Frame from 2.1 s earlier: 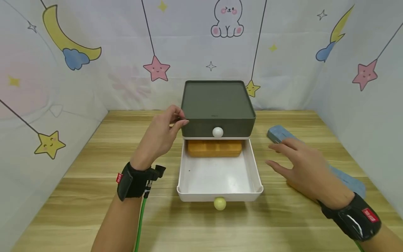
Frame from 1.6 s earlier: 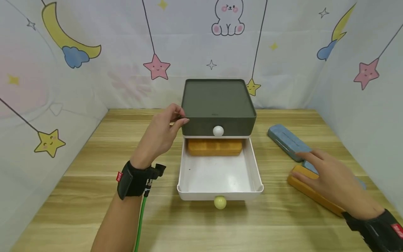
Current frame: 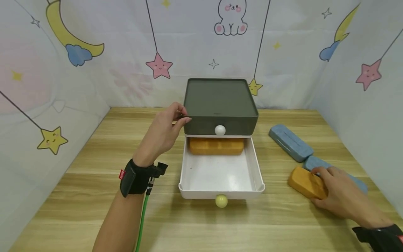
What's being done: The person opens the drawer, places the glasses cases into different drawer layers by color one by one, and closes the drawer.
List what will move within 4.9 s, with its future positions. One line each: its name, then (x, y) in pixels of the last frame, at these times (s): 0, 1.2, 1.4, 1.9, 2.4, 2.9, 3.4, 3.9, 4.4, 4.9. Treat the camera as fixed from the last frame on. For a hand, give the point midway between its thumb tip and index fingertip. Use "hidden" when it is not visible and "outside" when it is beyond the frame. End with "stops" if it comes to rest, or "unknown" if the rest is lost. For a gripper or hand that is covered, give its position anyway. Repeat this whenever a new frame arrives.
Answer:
orange glasses case: (317, 190) (313, 184) (313, 182) (309, 175) (302, 167) (285, 162) (265, 157) (244, 154) (231, 154) (224, 158)
right hand: (305, 185) (300, 180) (300, 178) (299, 174) (293, 169) (276, 166) (256, 161) (234, 158) (220, 158) (212, 162)

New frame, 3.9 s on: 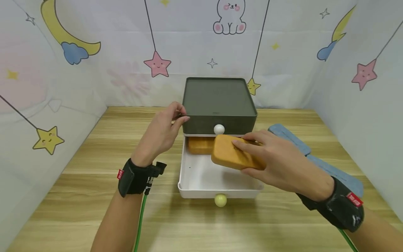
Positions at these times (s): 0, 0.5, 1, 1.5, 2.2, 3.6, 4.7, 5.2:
orange glasses case: (243, 153) (230, 153) (224, 157) (220, 167) (220, 167) (218, 168) (215, 165) (215, 165)
right hand: (233, 158) (219, 158) (211, 162) (207, 170) (206, 171) (207, 172) (220, 205) (220, 205)

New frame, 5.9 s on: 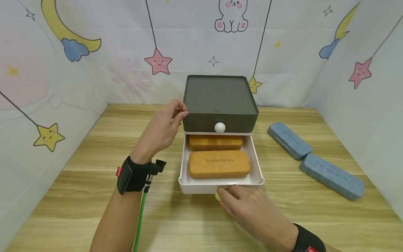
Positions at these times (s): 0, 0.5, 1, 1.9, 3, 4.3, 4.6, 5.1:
white drawer with yellow knob: (221, 166) (220, 160) (220, 156) (219, 148) (218, 140) stops
right hand: (216, 196) (216, 186) (216, 178) (213, 163) (212, 148) (216, 131) stops

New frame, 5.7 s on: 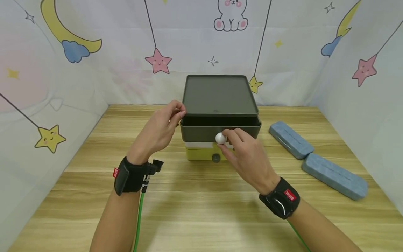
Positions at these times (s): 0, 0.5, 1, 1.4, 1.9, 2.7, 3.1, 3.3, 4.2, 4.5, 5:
dark gray drawer with white knob: (220, 130) (221, 134) (222, 138) (223, 141) (224, 143) (224, 145) stops
right hand: (217, 142) (219, 152) (219, 160) (221, 166) (221, 171) (221, 175) (222, 178) (222, 178) (255, 180) (279, 161) (297, 155)

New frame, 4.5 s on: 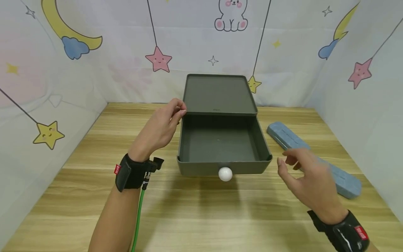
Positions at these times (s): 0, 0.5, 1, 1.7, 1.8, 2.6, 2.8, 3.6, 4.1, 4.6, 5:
blue glasses case: (331, 174) (331, 174) (331, 174) (327, 174) (327, 174) (327, 174) (327, 174) (324, 169) (315, 157) (305, 143) (290, 135)
right hand: (277, 159) (294, 154) (298, 156) (307, 164) (307, 165) (309, 167) (309, 167) (310, 163) (304, 153) (294, 140) (285, 132)

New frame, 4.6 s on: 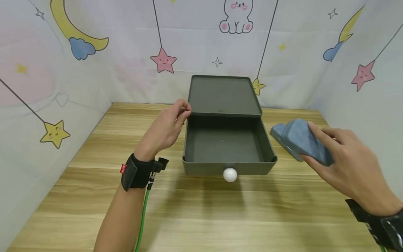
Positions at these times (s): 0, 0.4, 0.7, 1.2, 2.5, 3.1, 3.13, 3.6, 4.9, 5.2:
blue glasses case: (314, 145) (302, 136) (296, 132) (286, 126) (246, 118) (238, 117) (237, 117) (228, 129) (227, 135) (228, 136)
right hand: (299, 142) (291, 133) (285, 130) (273, 125) (233, 121) (223, 121) (222, 121) (214, 133) (224, 141) (229, 143)

